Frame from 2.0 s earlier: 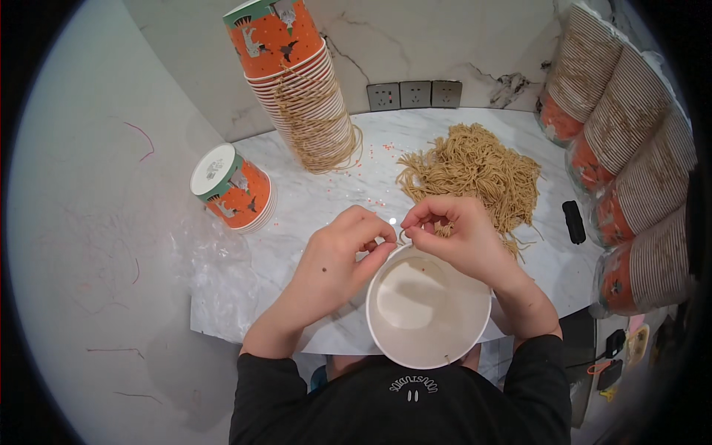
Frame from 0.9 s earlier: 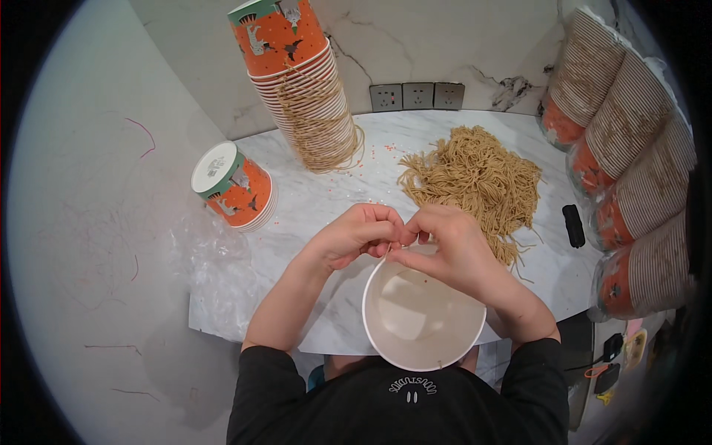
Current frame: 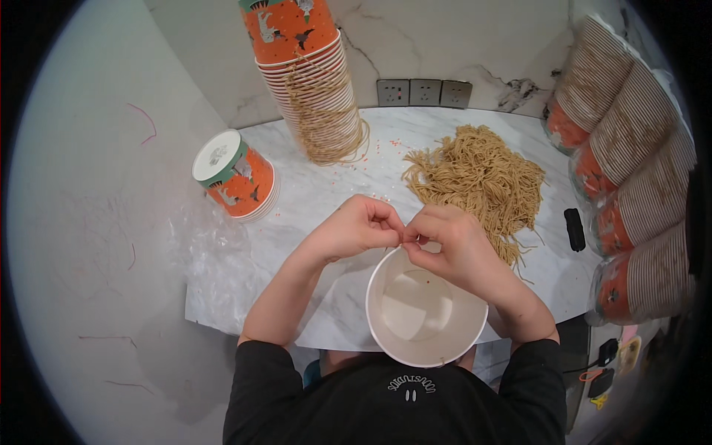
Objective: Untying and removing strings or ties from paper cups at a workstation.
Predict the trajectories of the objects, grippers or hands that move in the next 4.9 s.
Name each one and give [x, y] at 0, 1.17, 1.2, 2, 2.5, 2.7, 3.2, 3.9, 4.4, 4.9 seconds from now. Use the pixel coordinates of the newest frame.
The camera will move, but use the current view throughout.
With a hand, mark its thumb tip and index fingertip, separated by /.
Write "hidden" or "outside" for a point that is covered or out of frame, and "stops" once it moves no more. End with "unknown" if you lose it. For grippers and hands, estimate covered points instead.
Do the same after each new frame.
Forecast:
orange paper cup with animal print: [426, 304] [426, 290] [426, 289] [421, 289] [421, 288] [420, 290] [415, 291] [412, 292] [408, 295] [411, 300]
tan twine string: [400, 243] [416, 223] [416, 222] [416, 220] [413, 220] [411, 221] [406, 225] [403, 225] [399, 226] [400, 232]
left hand: [398, 238]/[405, 236] [412, 221]/[411, 214] [413, 221]/[411, 214] [411, 218]/[409, 213] [407, 219]/[403, 212] [406, 220]/[401, 212] [398, 228]/[396, 228] [398, 219]/[397, 222] [392, 214]/[389, 217] [389, 240]/[399, 211]
right hand: [413, 249]/[417, 242] [424, 218]/[426, 217] [423, 218]/[424, 218] [418, 215]/[419, 215] [417, 216]/[417, 219] [415, 217]/[412, 220] [412, 219]/[409, 222] [410, 230]/[415, 221] [411, 234]/[413, 230] [401, 220]/[401, 230]

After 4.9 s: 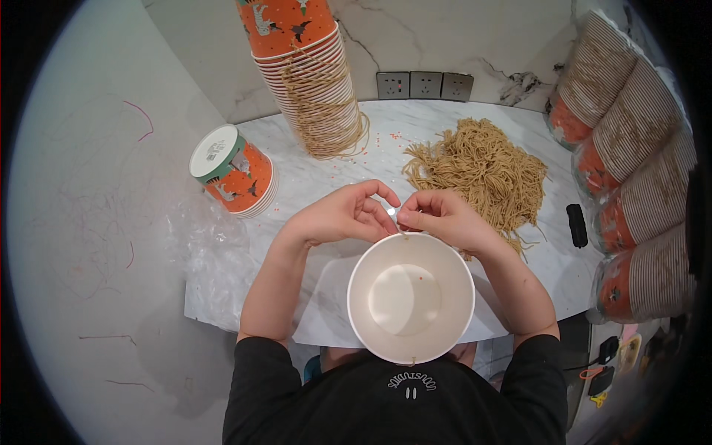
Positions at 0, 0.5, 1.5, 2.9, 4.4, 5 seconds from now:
orange paper cup with animal print: [411, 297] [399, 298] [391, 296] [360, 169] [282, 9] [284, 11]
tan twine string: [399, 227] [393, 233] [398, 231] [332, 203] hidden hidden
left hand: [388, 235]/[398, 206] [388, 236]/[393, 206] [383, 228]/[385, 203] [336, 168]/[340, 151] [241, 169]/[199, 151] [221, 162]/[186, 163]
right hand: [401, 215]/[401, 225] [400, 238]/[391, 230] [407, 235]/[402, 228] [424, 241]/[394, 247] [267, 28]/outside [275, 51]/[337, 25]

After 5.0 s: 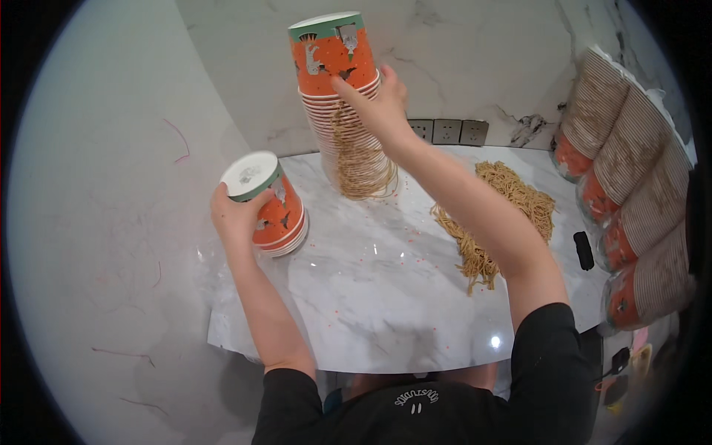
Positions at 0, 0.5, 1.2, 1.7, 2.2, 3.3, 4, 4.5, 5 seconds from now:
orange paper cup with animal print: [263, 198] [328, 158] [421, 261] [392, 265] [396, 281] [401, 280] [459, 264] [448, 265] [452, 252]
tan twine string: hidden hidden hidden [512, 212] [539, 276] [473, 275] [459, 257] [448, 269] [453, 273]
left hand: [266, 192]/[228, 189] [261, 179]/[258, 163] [370, 284]/[416, 285] [364, 296]/[412, 294] [389, 330]/[432, 329] [471, 301]/[453, 273] [434, 311]/[438, 238] [439, 312]/[434, 249] [449, 301]/[439, 257]
right hand: [333, 93]/[383, 75] [469, 219]/[468, 216] [449, 214]/[450, 213] [527, 209]/[524, 204] [552, 283]/[549, 279] [480, 262]/[478, 252] [467, 273]/[475, 266] [457, 282]/[466, 275] [455, 282]/[463, 275]

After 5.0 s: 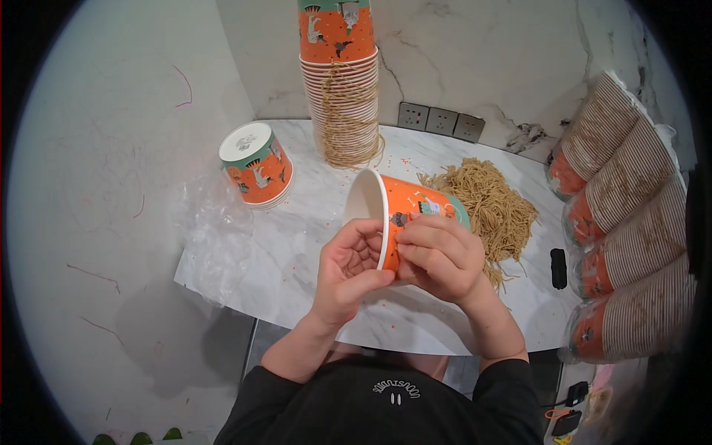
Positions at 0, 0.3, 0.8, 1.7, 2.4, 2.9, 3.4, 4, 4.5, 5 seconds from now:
orange paper cup with animal print: [404, 225] [395, 237] [407, 227] [384, 249] [386, 225] [377, 246] [387, 263] [389, 269] [366, 298] [379, 288]
tan twine string: [397, 244] [410, 221] [408, 216] [397, 226] [395, 233] [386, 232] [373, 234] [371, 241] [392, 256] [394, 222]
left hand: [389, 271]/[387, 225] [393, 265]/[385, 240] [391, 248]/[392, 216] [359, 228]/[371, 224] [382, 249]/[378, 218] [376, 244]/[379, 225] [368, 244]/[378, 232] [368, 247]/[377, 239] [368, 256]/[368, 252] [389, 233]/[386, 222]
right hand: [399, 254]/[406, 246] [414, 230]/[419, 220] [415, 223]/[417, 214] [402, 232]/[405, 223] [401, 242]/[403, 228] [399, 243]/[397, 227] [391, 242]/[383, 232] [399, 250]/[391, 238] [381, 270]/[379, 260] [394, 228]/[395, 225]

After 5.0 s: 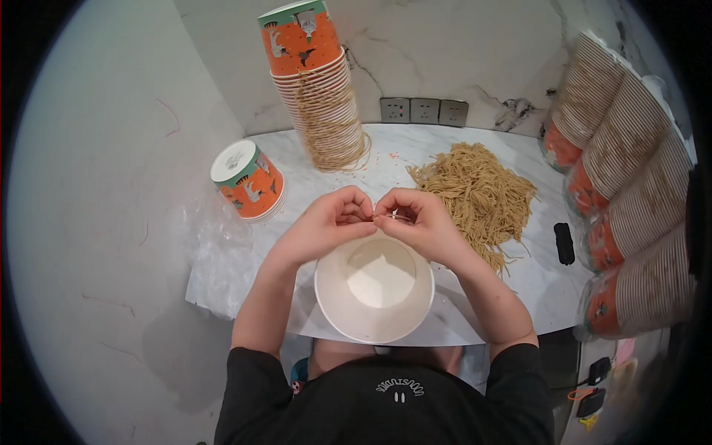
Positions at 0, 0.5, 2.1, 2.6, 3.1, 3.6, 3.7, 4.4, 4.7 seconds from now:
orange paper cup with animal print: [374, 285] [360, 290] [365, 297] [383, 302] [382, 296] [386, 296] [386, 298] [389, 287] [390, 288]
tan twine string: [379, 218] [375, 230] [370, 230] [375, 235] [374, 231] [369, 237] [370, 239] [380, 230] [379, 228]
left hand: [375, 230]/[371, 219] [369, 230]/[378, 228] [368, 230]/[374, 235] [380, 235]/[377, 199] [373, 230]/[371, 218] [365, 229]/[364, 232] [367, 227]/[366, 234] [373, 226]/[379, 225] [374, 228]/[378, 225]

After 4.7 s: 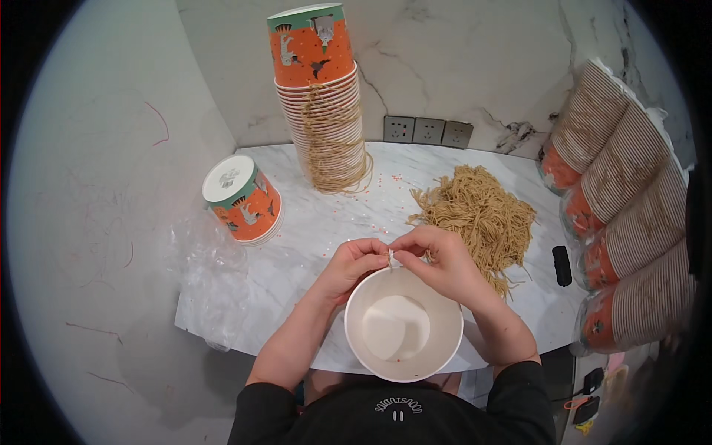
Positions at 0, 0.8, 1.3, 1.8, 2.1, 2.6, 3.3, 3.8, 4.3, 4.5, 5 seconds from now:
orange paper cup with animal print: [403, 322] [402, 324] [401, 325] [399, 325] [396, 325] [395, 327] [392, 327] [375, 329] [380, 335] [377, 311] [387, 312]
tan twine string: [390, 260] [393, 264] [393, 263] [386, 262] [381, 261] [382, 254] [380, 258] [377, 261] [399, 233] [394, 233] [413, 254]
left hand: [384, 260]/[388, 256] [386, 263]/[386, 260] [380, 251]/[388, 256] [381, 251]/[384, 255] [377, 245]/[379, 250] [376, 244]/[377, 241] [370, 241]/[354, 226] [368, 240]/[352, 227] [373, 248]/[367, 237] [366, 246]/[362, 238] [382, 247]/[387, 202]
right hand: [401, 257]/[394, 248] [398, 265]/[399, 256] [401, 261]/[408, 259] [391, 270]/[401, 264] [390, 270]/[395, 266] [388, 268]/[396, 268] [378, 255]/[377, 261] [373, 259]/[370, 267] [445, 200]/[423, 199] [484, 190]/[468, 185] [421, 244]/[430, 262]

